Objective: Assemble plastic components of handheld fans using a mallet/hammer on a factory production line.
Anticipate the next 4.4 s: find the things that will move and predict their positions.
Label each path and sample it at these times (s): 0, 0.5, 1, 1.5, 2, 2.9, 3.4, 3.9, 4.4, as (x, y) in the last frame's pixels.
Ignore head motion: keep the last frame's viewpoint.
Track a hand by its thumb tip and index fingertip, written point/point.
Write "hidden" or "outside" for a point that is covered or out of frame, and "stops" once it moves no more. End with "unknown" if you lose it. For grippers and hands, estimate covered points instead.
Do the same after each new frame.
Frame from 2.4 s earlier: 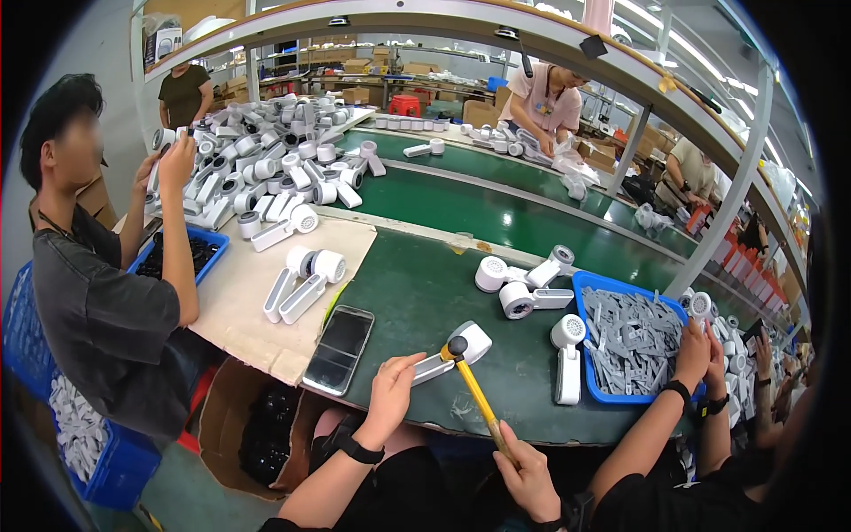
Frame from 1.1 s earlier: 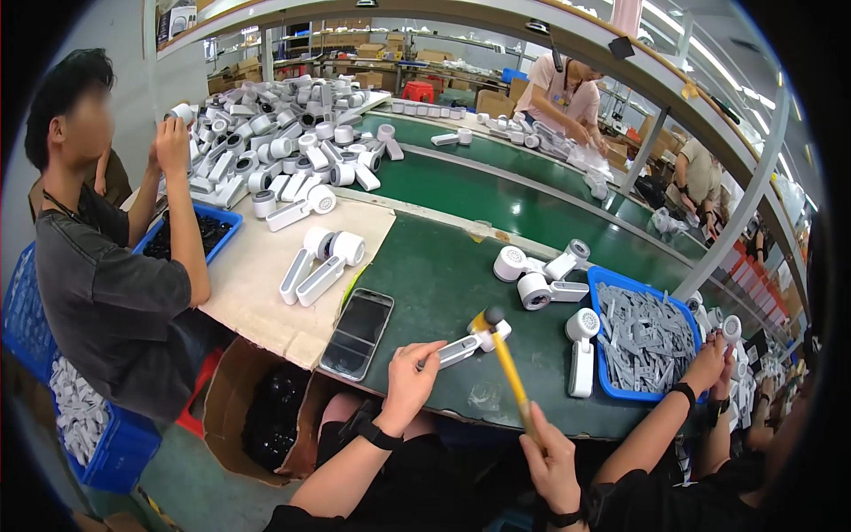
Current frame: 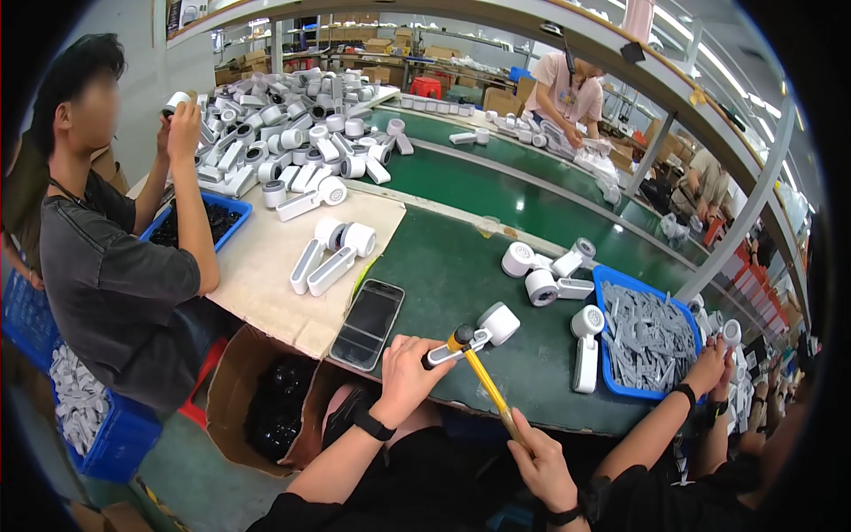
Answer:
yellow-handled mallet: (488, 386) (471, 393) (504, 375) (519, 366) (499, 373) (470, 385) (474, 387) (501, 360) (582, 375)
white handheld fan: (476, 336) (481, 336) (476, 338) (476, 337) (459, 333) (464, 330) (467, 330) (470, 321) (331, 253)
left hand: (451, 361)/(441, 348) (451, 363)/(436, 356) (453, 361)/(445, 348) (453, 361)/(446, 344) (442, 356)/(435, 341) (440, 361)/(426, 354) (441, 362)/(428, 354) (444, 348)/(441, 326) (319, 277)/(317, 255)
right hand: (512, 449)/(518, 411) (504, 457)/(506, 420) (528, 438)/(533, 407) (533, 431)/(540, 402) (519, 441)/(527, 403) (504, 452)/(505, 413) (507, 452)/(511, 416) (516, 426)/(526, 389) (566, 436)/(590, 405)

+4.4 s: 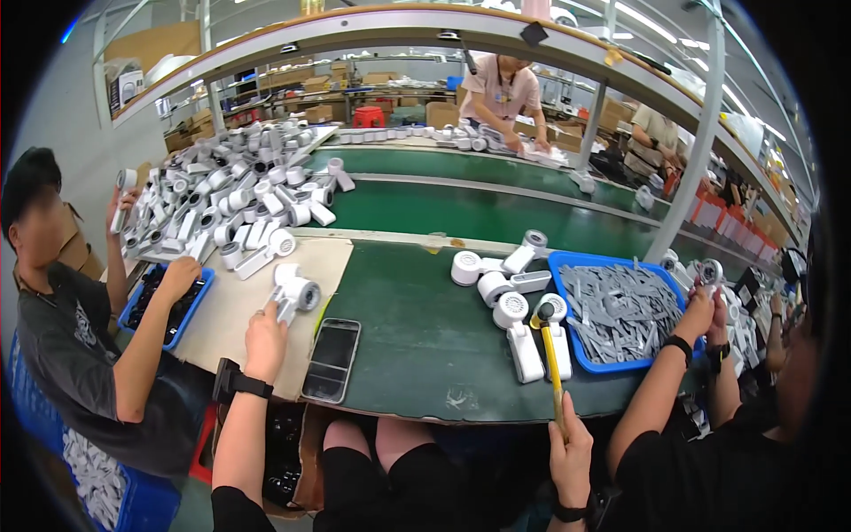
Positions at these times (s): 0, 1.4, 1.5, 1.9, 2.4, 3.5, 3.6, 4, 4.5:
yellow-handled mallet: (553, 366) (490, 389) (502, 382) (492, 384) (473, 397) (512, 376) (506, 386) (502, 383) (488, 378)
white handheld fan: (294, 302) (279, 314) stops
white handheld fan: (519, 332) (462, 357) (461, 356) (460, 356) (460, 356) (455, 359) (461, 357) (459, 359) (441, 363)
left hand: (288, 326)/(282, 306) (440, 378)/(430, 366) (441, 378)/(431, 366) (436, 386)/(427, 371) (435, 386)/(425, 373) (434, 385)/(425, 372) (436, 386)/(426, 373) (434, 380)/(425, 363) (424, 384)/(411, 373)
right hand: (552, 428)/(568, 393) (520, 451)/(522, 414) (518, 451)/(521, 414) (511, 451)/(511, 414) (506, 461)/(502, 423) (526, 441)/(531, 405) (527, 440)/(532, 404) (520, 438)/(525, 401) (515, 447)/(518, 408)

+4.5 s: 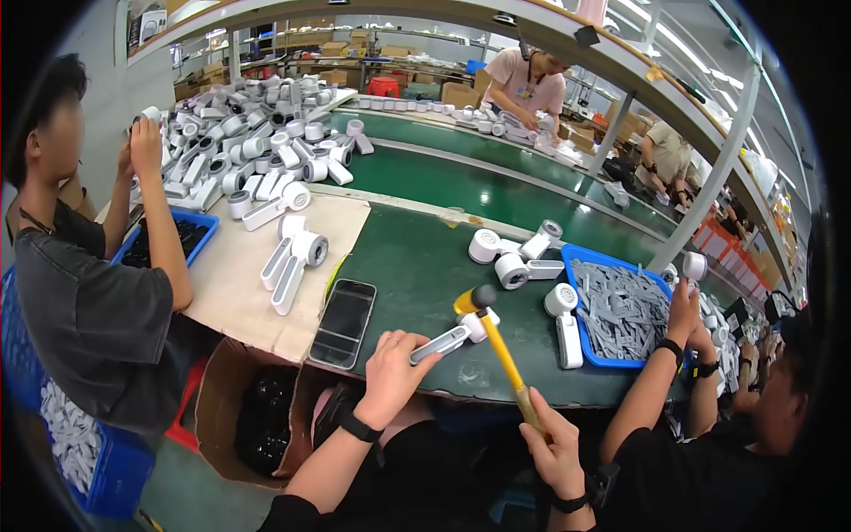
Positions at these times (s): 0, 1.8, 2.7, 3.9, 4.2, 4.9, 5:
yellow-handled mallet: (504, 355) (523, 360) (595, 367) (501, 374) (485, 379) (482, 381) (491, 372)
white handheld fan: (457, 335) (424, 314) (305, 269) stops
white handheld fan: (565, 322) (565, 322) (565, 322) (459, 344) stops
left hand: (435, 356)/(423, 344) (393, 336)/(383, 322) (561, 373)/(548, 328) (422, 358)/(416, 344) (426, 360)/(417, 346) stops
right hand: (524, 427)/(532, 388) (534, 421)/(546, 388) (581, 421)/(600, 398) (513, 435)/(526, 399) (510, 444)/(514, 407) stops

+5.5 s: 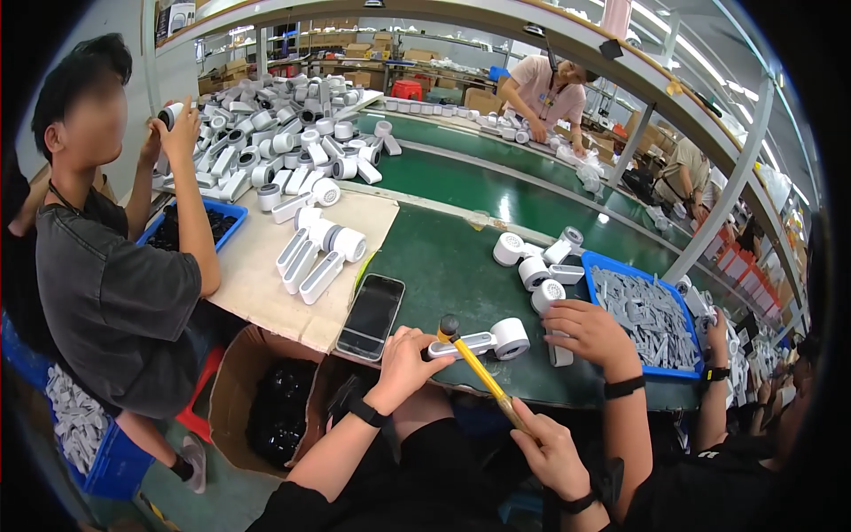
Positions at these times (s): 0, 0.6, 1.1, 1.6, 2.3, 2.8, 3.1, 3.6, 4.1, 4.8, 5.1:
yellow-handled mallet: (484, 375) (483, 376) (512, 373) (522, 370) (520, 364) (534, 347) (512, 356) (480, 381) (516, 359) (515, 359) (482, 384)
white handheld fan: (483, 343) (483, 341) (481, 342) (481, 342) (468, 325) (475, 329) stops
right hand: (515, 440)/(516, 402) (517, 440)/(520, 403) (534, 437)/(542, 400) (537, 433)/(549, 397) (538, 432)/(548, 393) (536, 422)/(547, 384) (528, 428)/(538, 390) (517, 440)/(517, 403) (536, 419)/(543, 382) (529, 429)/(537, 393) (513, 448)/(515, 410)

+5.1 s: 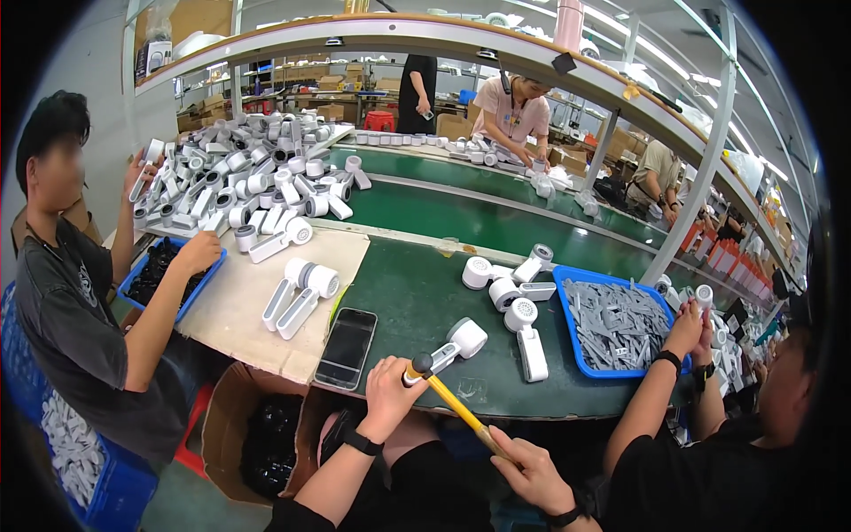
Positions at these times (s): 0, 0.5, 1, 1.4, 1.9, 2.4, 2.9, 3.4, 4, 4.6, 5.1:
yellow-handled mallet: (457, 406) (571, 379) (545, 383) (528, 385) (527, 396) (478, 389) (484, 381) (467, 389) (475, 383) (458, 391) (447, 401)
white handheld fan: (449, 350) (337, 316) (300, 295) (290, 300) stops
white handheld fan: (528, 336) (528, 336) (519, 335) (509, 324) (478, 346) (437, 357) stops
left hand: (428, 378)/(415, 369) (315, 335)/(307, 318) (278, 324)/(263, 305) (479, 358)/(469, 318) (448, 367)/(445, 351) (401, 375)/(395, 362) (412, 376)/(404, 364) (416, 376)/(406, 365) (416, 383)/(402, 371) stops
right hand: (495, 464)/(492, 428) (569, 425)/(581, 399) (543, 429)/(552, 401) (534, 434)/(542, 409) (529, 452)/(540, 420) (501, 447)/(508, 409) (508, 447)/(510, 410) (507, 450)/(502, 414) (508, 448)/(503, 410) (495, 454)/(490, 420) (494, 458)/(490, 422)

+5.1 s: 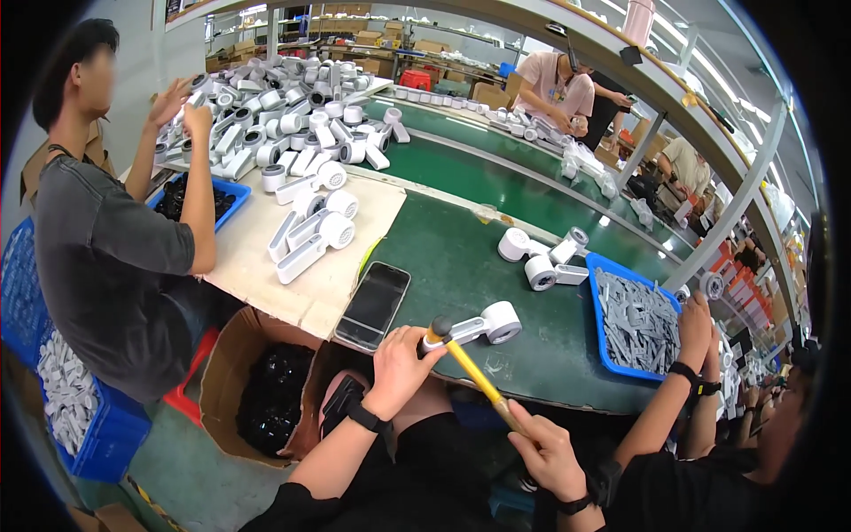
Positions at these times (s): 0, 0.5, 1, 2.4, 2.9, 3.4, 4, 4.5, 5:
yellow-handled mallet: (476, 374) (466, 384) (494, 369) (508, 382) (481, 386) (536, 372) (538, 371) (587, 391) (568, 389)
white handheld fan: (476, 327) (477, 327) (475, 328) (489, 340) (493, 338) (491, 340) (476, 324) (335, 257) (329, 260)
white handheld fan: hidden hidden (566, 331) (566, 331) (566, 331) (566, 331) (566, 331) (566, 331) (546, 330)
left hand: (442, 353)/(428, 339) (441, 348)/(425, 340) (440, 351)/(428, 339) (458, 356)/(447, 344) (458, 355)/(445, 342) (460, 357)/(450, 345) (448, 340)/(444, 318) (354, 291)/(342, 264) (523, 358)/(522, 334)
right hand: (514, 439)/(517, 402) (506, 442)/(505, 406) (518, 430)/(521, 394) (529, 442)/(537, 406) (515, 449)/(518, 413) (544, 438)/(553, 404) (544, 438)/(557, 406) (575, 439)/(591, 415) (558, 446)/(574, 418)

